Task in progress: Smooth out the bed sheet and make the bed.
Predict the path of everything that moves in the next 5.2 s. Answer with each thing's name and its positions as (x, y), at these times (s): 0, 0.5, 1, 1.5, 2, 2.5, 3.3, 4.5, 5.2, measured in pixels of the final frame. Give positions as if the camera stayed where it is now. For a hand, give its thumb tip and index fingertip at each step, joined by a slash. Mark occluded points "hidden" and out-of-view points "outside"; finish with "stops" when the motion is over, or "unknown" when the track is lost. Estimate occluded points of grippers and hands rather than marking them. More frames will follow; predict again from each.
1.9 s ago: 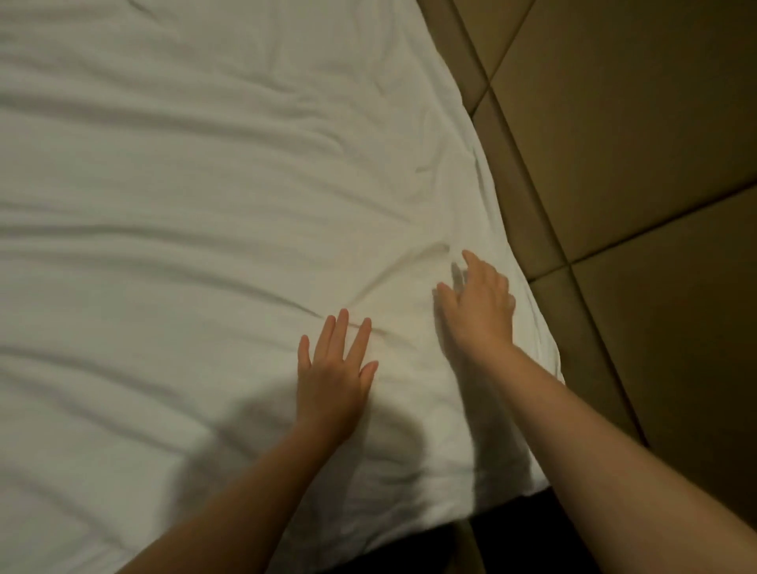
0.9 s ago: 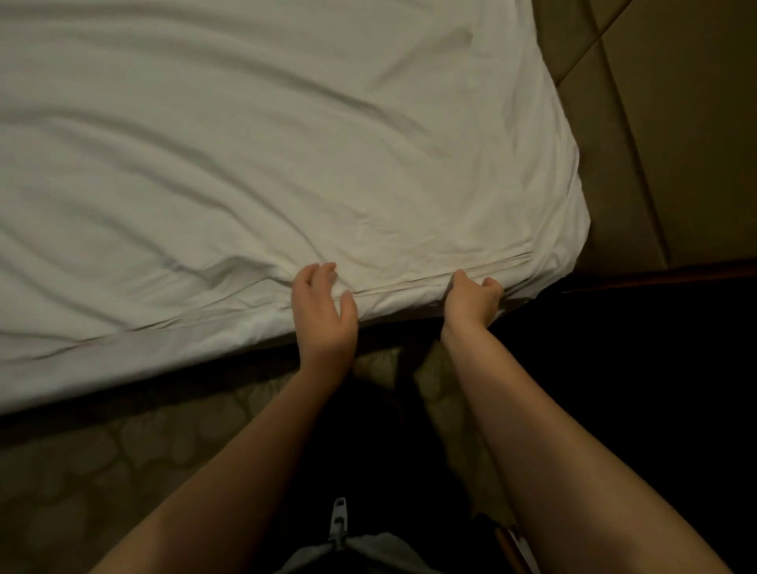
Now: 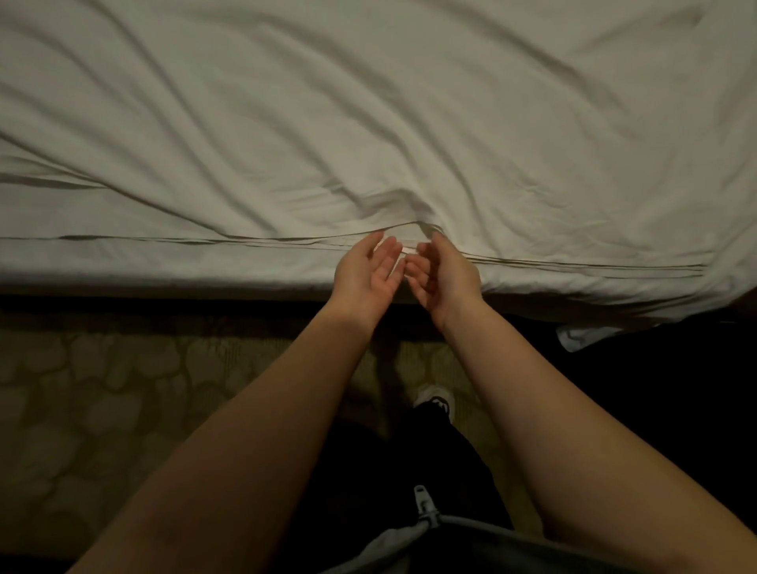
white flat bed sheet: (355, 124) (337, 131) (265, 125) (145, 101) (158, 84) (110, 92) (6, 130) outside outside
left hand: (383, 236)/(392, 233) (317, 234)/(315, 245) (250, 200)/(237, 235) (192, 227)/(195, 230) (118, 138)/(143, 146) (39, 177)/(40, 178) outside outside outside
right hand: (428, 233)/(410, 249) (404, 247)/(403, 257) (323, 231)/(321, 249) (222, 214)/(211, 234) (233, 215)/(220, 223) (165, 222)/(173, 238) (34, 224)/(14, 227) outside outside

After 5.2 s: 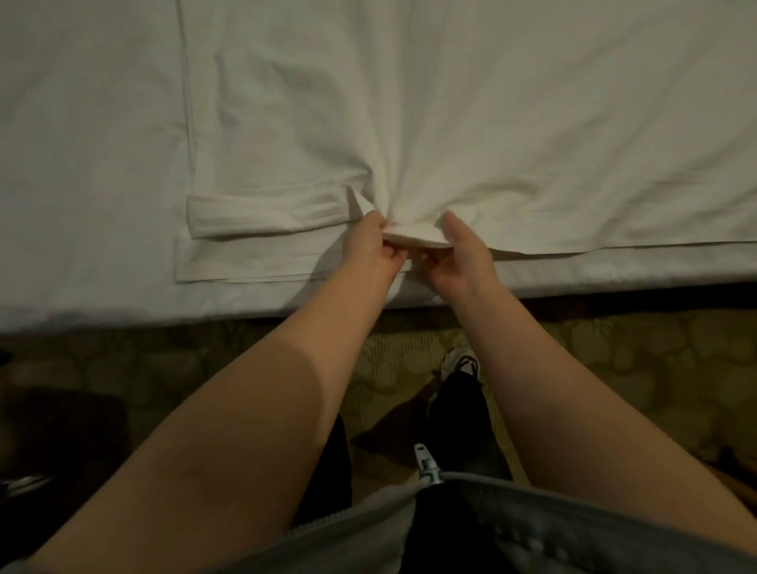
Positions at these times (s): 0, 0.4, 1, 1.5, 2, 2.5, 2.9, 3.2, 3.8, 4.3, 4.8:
white flat bed sheet: (455, 130) (445, 129) (423, 132) (388, 130) (377, 126) (371, 111) (374, 123) (428, 111) outside outside outside
left hand: (393, 222)/(396, 213) (343, 177)/(372, 183) (248, 240)/(261, 236) (190, 263)/(191, 257) (185, 193)/(184, 198) (187, 226)/(189, 231) (196, 242)/(199, 246) (230, 262)/(234, 274) (687, 212)/(684, 177) outside outside
right hand: (437, 211)/(426, 215) (443, 245)/(449, 246) (372, 235)/(371, 240) (357, 244)/(360, 258) (350, 257)/(344, 265) (323, 261)/(313, 277) (306, 272)/(299, 289) (351, 266)/(344, 282) (746, 217)/(734, 201) outside outside

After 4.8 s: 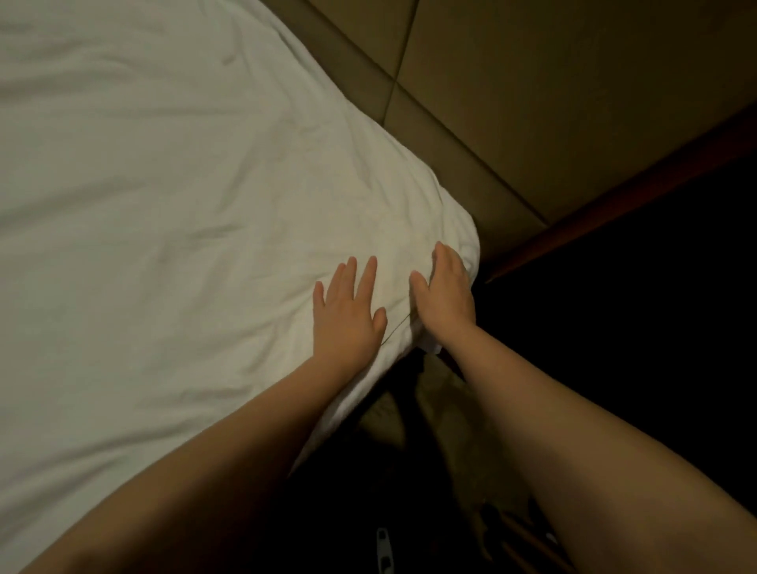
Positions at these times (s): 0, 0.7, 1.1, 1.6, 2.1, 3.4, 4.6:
white flat bed sheet: (201, 237) outside outside hidden hidden hidden hidden
left hand: (379, 305)/(366, 255) (247, 240)/(282, 243) outside unknown
right hand: (415, 268)/(438, 242) (240, 263)/(240, 260) outside unknown

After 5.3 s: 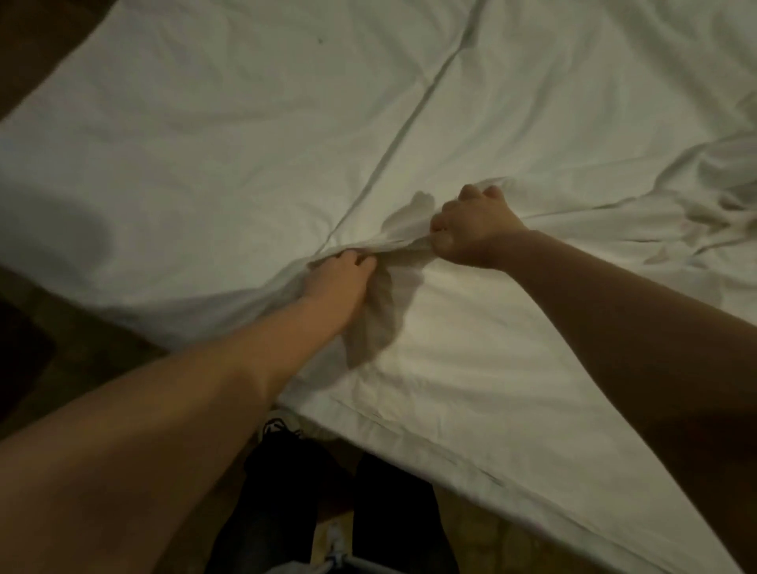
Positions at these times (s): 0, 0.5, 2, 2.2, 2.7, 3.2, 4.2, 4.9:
white flat bed sheet: (544, 296) (576, 275) (603, 222) (590, 228) (636, 199) (620, 237) (676, 233) outside
left hand: (362, 276)/(370, 256) (366, 282)/(370, 228) (545, 194)/(523, 220) (569, 175)/(557, 202) (644, 247)/(637, 251) (641, 250)/(627, 245) outside/(709, 231) outside
right hand: (431, 233)/(434, 235) (491, 210)/(481, 204) (538, 236)/(528, 209) (577, 218)/(573, 195) (676, 183)/(710, 183) (697, 274)/(691, 275) outside outside

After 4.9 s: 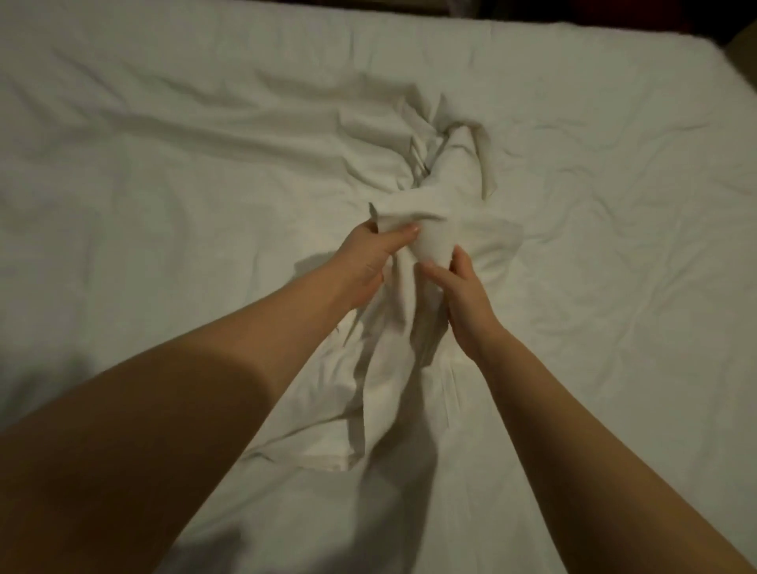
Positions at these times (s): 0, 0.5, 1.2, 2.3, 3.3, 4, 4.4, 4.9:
white flat bed sheet: (331, 249) (238, 259) (110, 189) (94, 169) (123, 205) (129, 204) (166, 173) (214, 178)
left hand: (417, 230)/(419, 226) (270, 144)/(273, 104) (18, 134)/(34, 141) (27, 155)/(24, 153) (19, 170)/(31, 172) (81, 147)/(81, 134) (117, 146)/(109, 126) (109, 138)/(100, 115)
right hand: (415, 262)/(429, 240) (260, 145)/(254, 106) outside (15, 38)/(23, 11) (41, 112)/(47, 63) (34, 106)/(40, 58) (80, 90)/(77, 65) (241, 105)/(255, 78)

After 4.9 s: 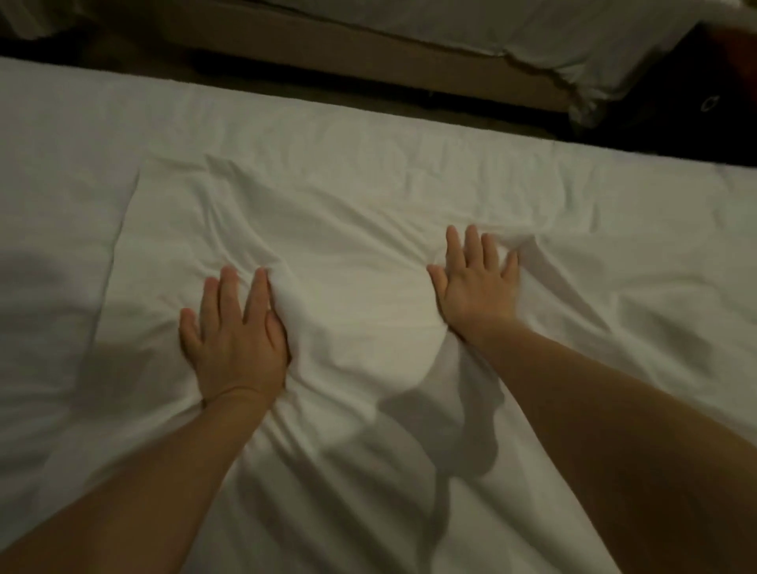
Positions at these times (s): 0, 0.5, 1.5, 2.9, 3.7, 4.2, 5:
white flat bed sheet: (390, 367) (452, 378) (470, 387) (473, 370) (455, 373) (461, 382) (430, 351)
left hand: (264, 307)/(256, 272) (434, 364)/(430, 323) (433, 361)/(430, 319) (432, 361)/(428, 320) (431, 364)/(432, 320) (443, 359)/(438, 312) (393, 237)/(388, 204)
right hand: (435, 263)/(453, 226) (453, 257)/(458, 229) (617, 272)/(614, 269) (674, 198)/(693, 200) (643, 223)/(648, 227) (487, 200)/(488, 217) (457, 232)/(464, 199)

